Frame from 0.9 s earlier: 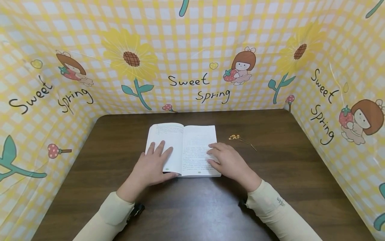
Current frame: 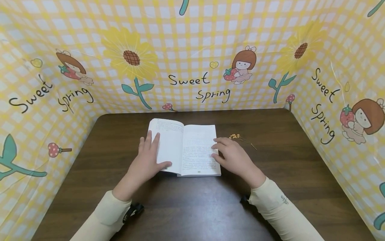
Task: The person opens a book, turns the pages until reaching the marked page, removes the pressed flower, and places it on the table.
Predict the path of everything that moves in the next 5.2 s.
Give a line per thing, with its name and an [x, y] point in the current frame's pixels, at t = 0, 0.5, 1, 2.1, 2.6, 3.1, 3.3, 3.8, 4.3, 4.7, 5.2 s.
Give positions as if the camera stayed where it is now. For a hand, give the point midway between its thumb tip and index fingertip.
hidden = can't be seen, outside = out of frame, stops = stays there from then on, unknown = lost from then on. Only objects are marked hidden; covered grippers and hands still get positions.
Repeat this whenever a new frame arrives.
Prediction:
paperback book with illustrated cover: [183, 149] [183, 149] [184, 149] [187, 148] [194, 148] [198, 148] stops
left hand: [159, 148] [147, 144] [144, 142] [156, 138] [172, 140] [187, 145] [193, 148] [202, 154] [197, 161] [189, 164] [189, 165]
right hand: [206, 152] [205, 150] [203, 147] [201, 144] [201, 141] [202, 139] [203, 139] [203, 140] [203, 144] [206, 143] [207, 147]

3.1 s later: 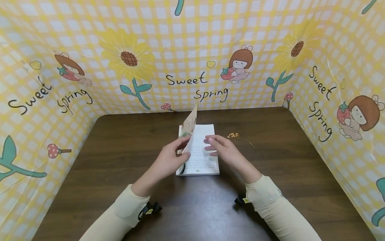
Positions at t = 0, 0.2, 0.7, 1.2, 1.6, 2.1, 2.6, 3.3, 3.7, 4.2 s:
left hand: [185, 144] [190, 147] [199, 153] [195, 161] [187, 163] stops
right hand: [200, 138] [200, 138] [200, 139] [201, 143] [203, 143] [205, 146] [204, 150] [204, 155] [205, 157] [207, 159]

